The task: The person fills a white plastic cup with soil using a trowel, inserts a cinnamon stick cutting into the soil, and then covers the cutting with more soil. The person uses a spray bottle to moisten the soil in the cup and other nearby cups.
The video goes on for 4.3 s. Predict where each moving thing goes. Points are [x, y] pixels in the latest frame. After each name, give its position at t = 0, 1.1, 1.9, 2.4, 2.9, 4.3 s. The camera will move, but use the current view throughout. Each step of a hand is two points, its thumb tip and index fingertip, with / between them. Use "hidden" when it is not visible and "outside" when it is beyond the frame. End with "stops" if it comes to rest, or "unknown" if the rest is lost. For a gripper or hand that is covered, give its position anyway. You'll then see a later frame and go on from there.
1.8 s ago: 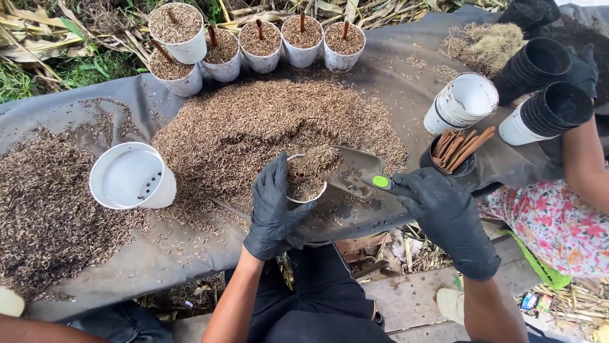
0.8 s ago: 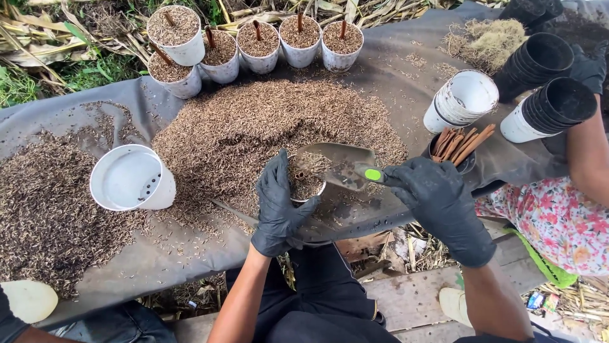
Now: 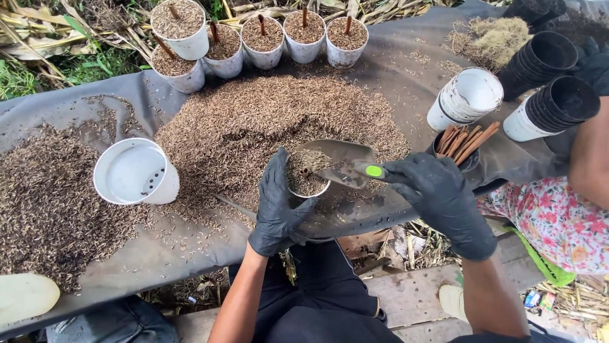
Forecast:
metal trowel with green and black handle: [359, 167] [362, 161] [357, 159] [350, 157] [363, 167] [375, 170]
left hand: [318, 199]/[284, 151] [326, 194]/[287, 144] [324, 194]/[290, 150] [319, 193]/[285, 150] [315, 196]/[300, 158] [321, 192]/[292, 143]
right hand: [388, 185]/[390, 168] [394, 182]/[393, 163] [387, 178]/[391, 158] [377, 172]/[380, 158] [388, 182]/[392, 164] [408, 189]/[409, 172]

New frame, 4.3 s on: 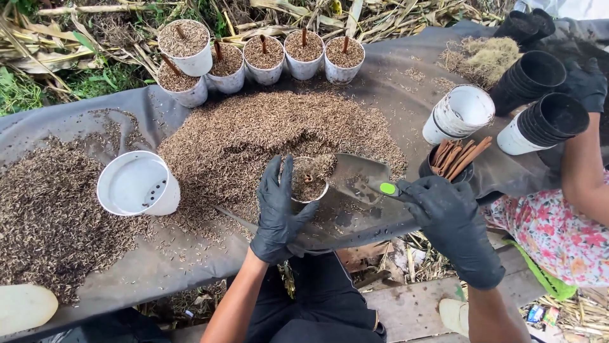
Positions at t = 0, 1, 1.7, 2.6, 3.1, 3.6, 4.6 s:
metal trowel with green and black handle: [371, 183] [372, 172] [357, 162] [368, 179] [375, 188] [365, 173] [364, 176]
left hand: [319, 204]/[291, 156] [320, 203]/[291, 159] [318, 203]/[288, 155] [318, 202]/[305, 159] [309, 207]/[286, 155] [312, 210]/[292, 159] [324, 201]/[291, 156]
right hand: [404, 201]/[404, 185] [399, 196]/[399, 171] [392, 176]/[387, 162] [397, 196]/[398, 178] [398, 214]/[398, 197] [391, 194]/[389, 181] [395, 191]/[395, 177]

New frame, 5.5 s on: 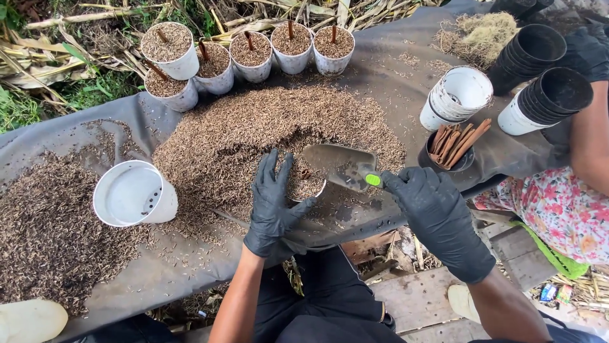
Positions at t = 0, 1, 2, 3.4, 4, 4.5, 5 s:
metal trowel with green and black handle: [359, 172] [345, 163] [355, 165] [344, 168] [370, 172] [354, 167] [348, 162]
left hand: [316, 199]/[291, 153] [316, 195]/[289, 151] [311, 197]/[300, 159] [319, 199]/[285, 148] [323, 195]/[278, 150] [322, 204]/[292, 157] [320, 202]/[288, 156]
right hand: [390, 190]/[387, 172] [376, 178]/[370, 161] [388, 182]/[379, 165] [368, 187]/[362, 171] [404, 194]/[396, 179] [387, 185]/[388, 174] [387, 188]/[376, 164]

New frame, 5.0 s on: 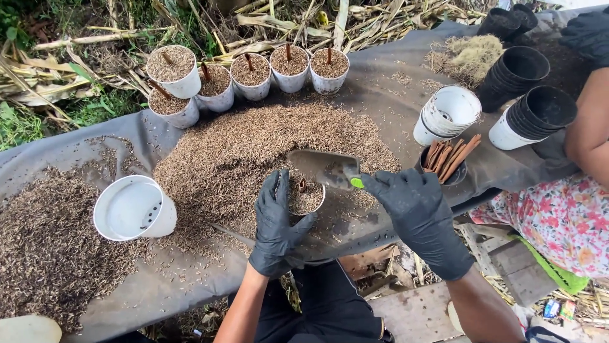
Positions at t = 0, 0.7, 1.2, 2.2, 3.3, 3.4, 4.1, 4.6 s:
metal trowel with green and black handle: [344, 175] [349, 178] [344, 177] [337, 185] [343, 185] [341, 185] [339, 181] [343, 193]
left hand: [316, 214]/[285, 170] [309, 215]/[293, 171] [310, 216]/[289, 173] [321, 219]/[296, 174] [312, 220]/[291, 177] [313, 224]/[292, 179] [315, 220]/[299, 174] [307, 220]/[292, 172]
right hand: [382, 200]/[370, 177] [381, 207]/[369, 182] [377, 206]/[365, 184] [362, 210]/[362, 187] [360, 215]/[369, 186] [365, 219]/[363, 194] [354, 219]/[363, 186] [369, 235]/[368, 205]

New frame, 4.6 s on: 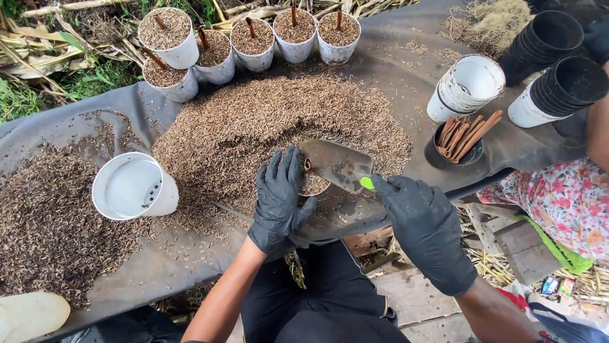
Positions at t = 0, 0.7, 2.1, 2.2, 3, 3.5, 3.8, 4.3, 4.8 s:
metal trowel with green and black handle: [353, 173] [349, 164] [368, 155] [366, 150] [362, 129] stops
left hand: [313, 201]/[298, 150] [328, 185]/[289, 145] [320, 196]/[296, 157] [320, 202]/[298, 166] [317, 208]/[296, 173] [316, 197]/[288, 149] [306, 198]/[291, 154] [271, 190]/[271, 166] [319, 193]/[287, 143]
right hand: [378, 217]/[379, 185] [366, 198]/[376, 172] [388, 180]/[387, 168] [385, 174]/[385, 164] [358, 165]/[365, 148] [303, 210]/[319, 146] [324, 193]/[329, 154] [340, 179]/[332, 153] [334, 181]/[343, 155]

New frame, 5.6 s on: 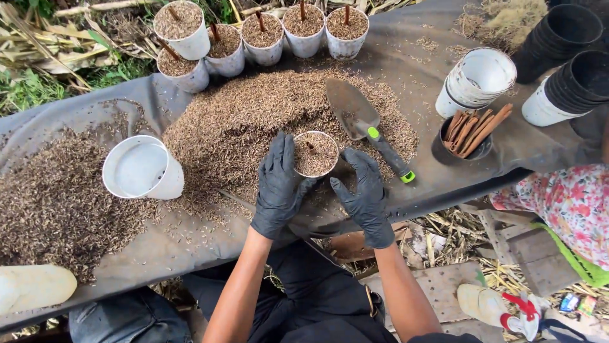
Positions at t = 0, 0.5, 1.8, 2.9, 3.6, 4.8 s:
left hand: [318, 181]/[291, 138] [319, 181]/[297, 136] [317, 181]/[305, 129] [319, 189]/[304, 136] [321, 178]/[307, 126] [311, 175]/[308, 146]
right hand: [330, 177]/[347, 151] [328, 177]/[343, 150] [320, 166]/[316, 136] [315, 167]/[309, 132] [318, 162]/[314, 125] [316, 176]/[317, 148]

